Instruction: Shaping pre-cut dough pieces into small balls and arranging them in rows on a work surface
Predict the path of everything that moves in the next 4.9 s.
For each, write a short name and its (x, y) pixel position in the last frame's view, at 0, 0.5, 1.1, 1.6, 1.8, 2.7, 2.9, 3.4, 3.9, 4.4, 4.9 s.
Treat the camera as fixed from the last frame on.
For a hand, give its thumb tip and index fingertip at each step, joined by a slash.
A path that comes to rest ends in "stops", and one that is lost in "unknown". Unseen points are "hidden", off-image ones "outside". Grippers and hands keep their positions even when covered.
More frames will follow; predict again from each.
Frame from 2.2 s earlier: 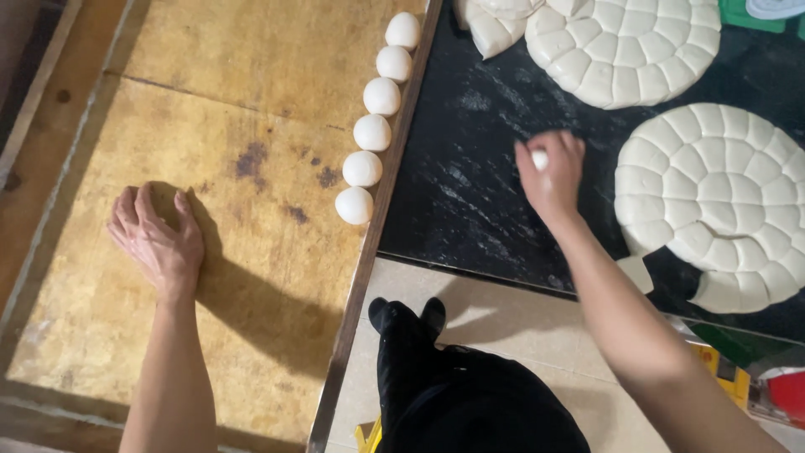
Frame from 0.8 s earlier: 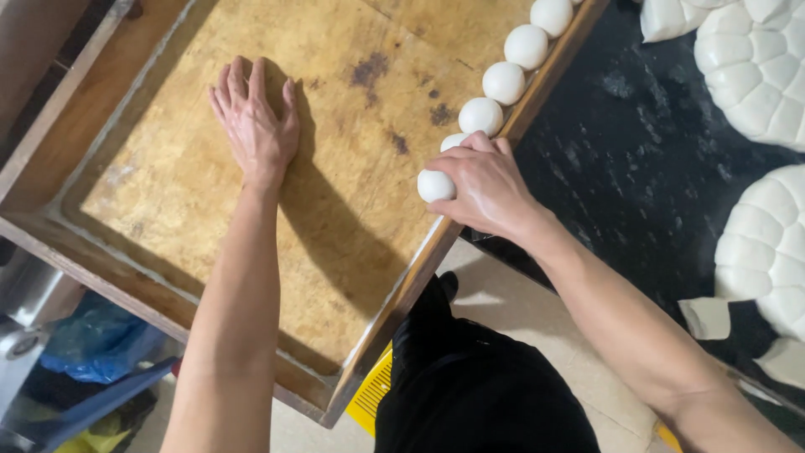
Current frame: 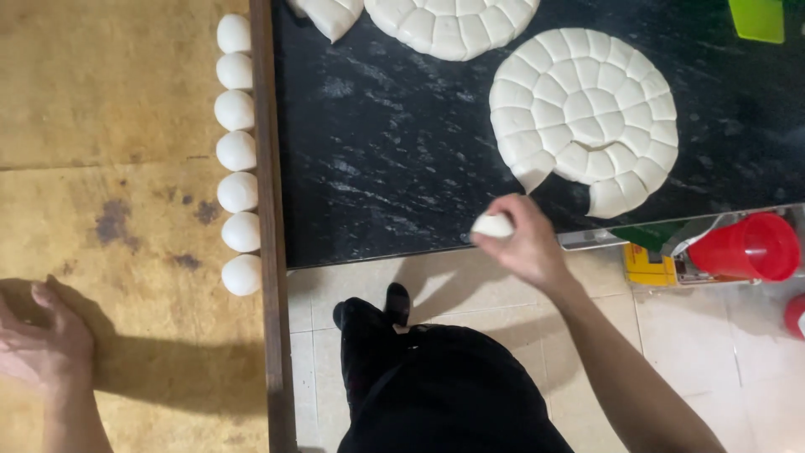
white dough piece: (493, 225) (390, 162) (385, 197) (397, 199) (407, 123) (428, 126) (400, 132) (257, 285) (246, 326) stops
white dough piece: (533, 171) (533, 171) (533, 171) (533, 171) (533, 171) (533, 171) (533, 171) (533, 171) (533, 171) (540, 169) (442, 206)
left hand: (33, 274)/outside (41, 285)/outside (43, 284)/outside (43, 286)/outside (43, 288)/outside (35, 286)/outside (37, 287)/(0, 291) (38, 281)/(1, 285) (33, 291)/(10, 297) (39, 281)/outside (36, 287)/outside
right hand: (475, 241)/(487, 218) (348, 168)/(379, 155) (361, 202)/(368, 198) (378, 205)/(381, 197) (373, 127)/(393, 127) (404, 122)/(418, 120) (372, 131)/(388, 131) (268, 313)/(225, 271) (296, 240)/(289, 220) (528, 154)/(542, 164) (424, 212)/(431, 194)

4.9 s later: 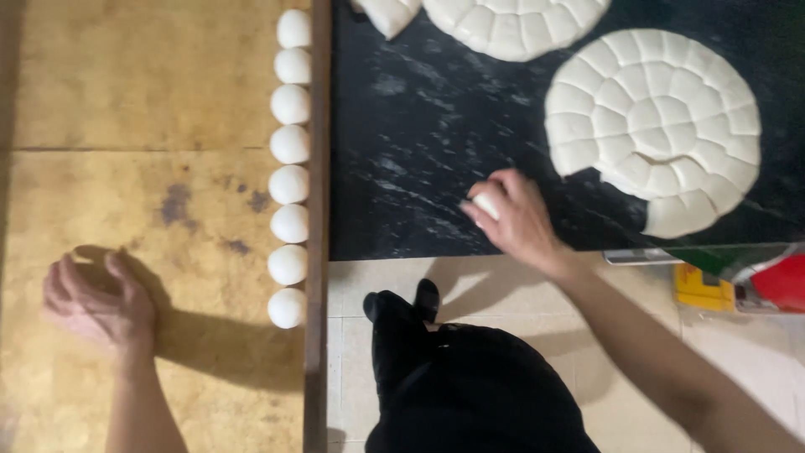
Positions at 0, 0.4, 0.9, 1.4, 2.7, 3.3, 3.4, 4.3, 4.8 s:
white dough piece: (485, 205) (433, 204) (427, 187) (428, 162) (429, 110) (463, 112) (439, 100) (258, 30) (258, 30)
right hand: (466, 210)/(475, 193) (404, 207)/(419, 206) (401, 188)/(413, 187) (404, 164)/(416, 164) (398, 106)/(415, 108) (448, 132)/(460, 95) (427, 118)/(435, 76) outside outside

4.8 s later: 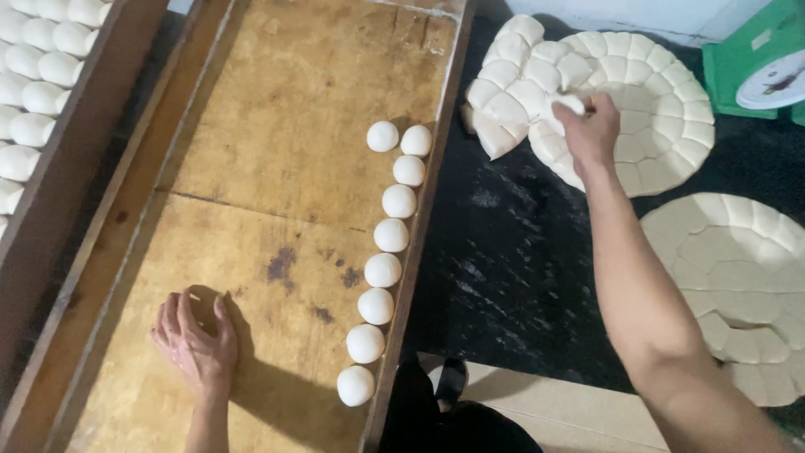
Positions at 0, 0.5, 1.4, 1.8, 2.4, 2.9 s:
white dough piece: (567, 107) (517, 222) (526, 204) (531, 222) (519, 195) (522, 194)
right hand: (555, 105)/(576, 110) (488, 211)/(506, 205) (504, 199)/(520, 196) (508, 218)/(526, 215) (493, 190)/(512, 188) (502, 182)/(515, 186)

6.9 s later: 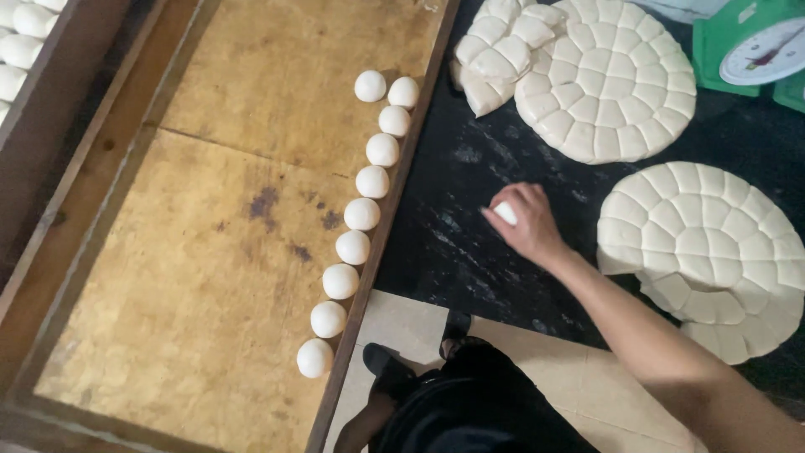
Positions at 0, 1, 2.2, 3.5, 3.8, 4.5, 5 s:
white dough piece: (506, 213) (527, 160) (306, 401) stops
white dough piece: hidden hidden hidden (500, 159) (491, 163) (539, 144) (528, 184)
white dough piece: hidden hidden hidden (492, 227) (492, 203) (499, 235) (456, 198)
left hand: (389, 443)/(385, 452) (94, 423)/outside (94, 429)/outside unknown
right hand: (485, 214)/(494, 202) (513, 153)/(520, 150) (308, 327)/(293, 307) (495, 251)/(490, 239) (494, 205)/(493, 201) (539, 136)/(552, 115) (507, 183)/(527, 178)

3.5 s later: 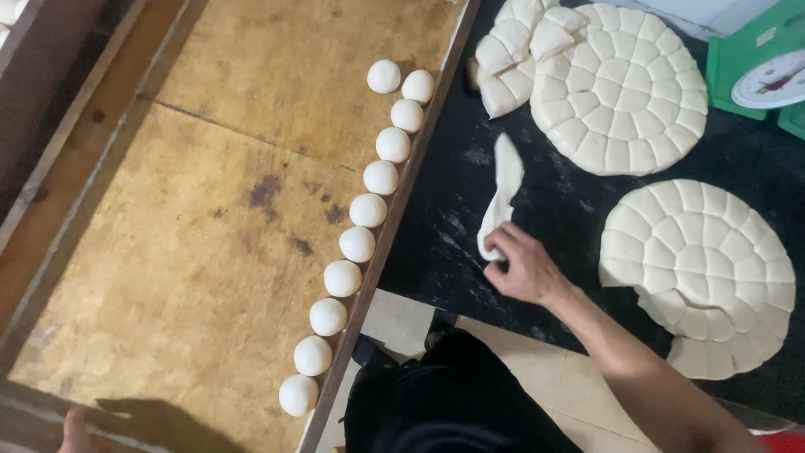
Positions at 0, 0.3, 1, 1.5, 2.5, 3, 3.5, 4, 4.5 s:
white dough piece: (508, 166) (500, 169) (544, 152) (531, 192) (535, 184) (525, 171) (512, 176) (508, 181) (532, 191)
white dough piece: (493, 233) (497, 209) (499, 240) (461, 202) (457, 211) stops
right hand: (495, 257)/(492, 246) (499, 213)/(498, 208) (547, 144)/(561, 124) (511, 190)/(532, 185) (508, 178)/(526, 179) (496, 168)/(516, 168) (489, 168)/(503, 175) (488, 175)/(501, 179) (510, 186)/(528, 175)

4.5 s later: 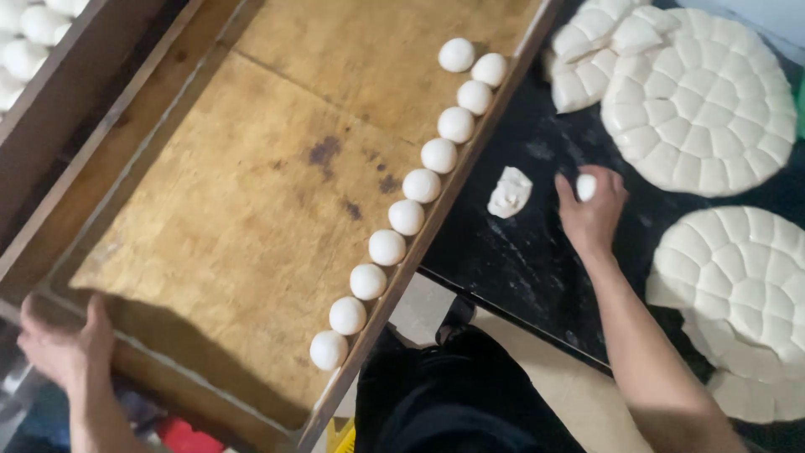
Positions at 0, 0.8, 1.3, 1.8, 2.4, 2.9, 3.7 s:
white dough piece: (586, 187) (316, 389) (309, 382) stops
white dough piece: (509, 193) (509, 193) (506, 192) (539, 218) (528, 210) (547, 190) (524, 197)
left hand: (93, 300)/(29, 299) (114, 285)/(69, 300) (96, 295)/(35, 290) (101, 295)/(38, 294) (99, 297)/(36, 297) stops
right hand: (565, 178)/(586, 170) (320, 412)/(296, 390) (507, 167)/(508, 154) (516, 220)/(524, 207) (511, 203)/(519, 198) (526, 181)/(537, 182) (508, 188)/(518, 182)

